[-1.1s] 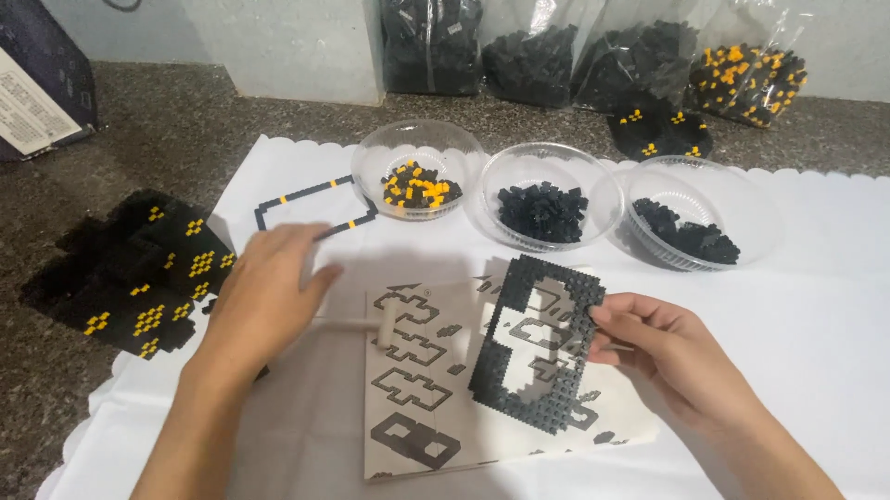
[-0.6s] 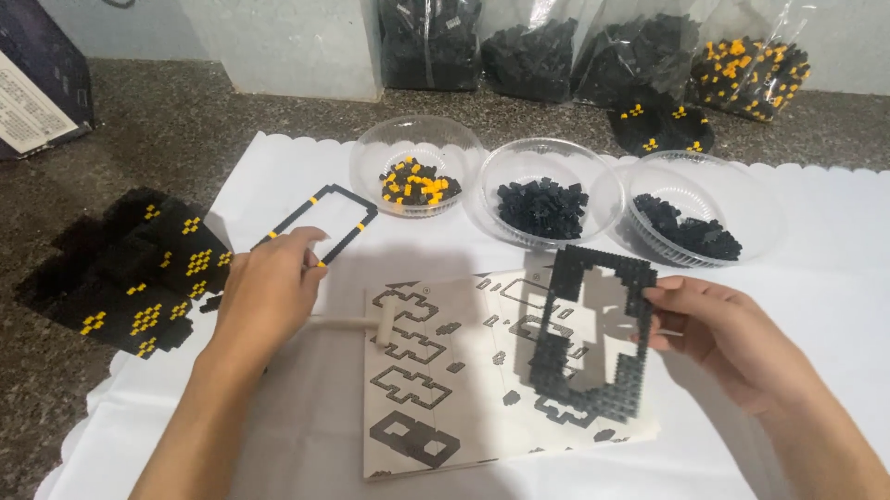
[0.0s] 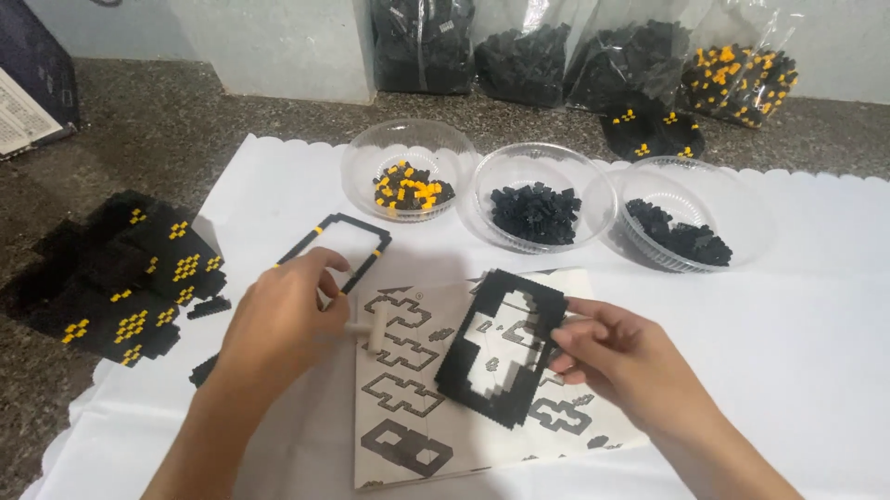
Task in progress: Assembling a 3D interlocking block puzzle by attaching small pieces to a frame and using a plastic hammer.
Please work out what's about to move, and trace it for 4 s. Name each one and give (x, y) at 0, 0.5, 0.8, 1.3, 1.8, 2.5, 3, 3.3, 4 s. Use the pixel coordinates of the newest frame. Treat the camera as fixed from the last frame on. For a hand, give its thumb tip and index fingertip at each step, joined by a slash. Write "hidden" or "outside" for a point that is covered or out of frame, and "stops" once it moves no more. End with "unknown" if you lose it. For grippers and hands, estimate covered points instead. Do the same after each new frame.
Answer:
black block frame with cross-shaped opening: (501, 347) (481, 352) (484, 332) (430, 290) (419, 283) (416, 272) (425, 267) stops
thin black and yellow block frame: (330, 264) (337, 261) (337, 261) (330, 265) (320, 285) stops
paper instruction booklet: (494, 378) (494, 378) (494, 417) (478, 397) (478, 397) (478, 397) (496, 377) (505, 400) (512, 419)
small beige plastic hammer: (366, 329) (327, 334) (305, 337) (352, 370) hidden hidden hidden hidden hidden
left hand: (331, 301)/(344, 275) (410, 338)/(413, 289) (404, 398)/(429, 334) (349, 312)/(354, 281) (403, 333)/(398, 272) (407, 323)/(399, 275) (424, 352)/(432, 310) (423, 359)/(441, 312) (432, 336)/(434, 299)
right hand: (566, 338)/(561, 308) (533, 334)/(537, 302) (535, 310)/(535, 279) (473, 267)/(474, 252) (454, 271)/(464, 238) (461, 325)/(455, 285) (695, 259)/(672, 304) (612, 323)/(606, 308) (616, 342)/(607, 324)

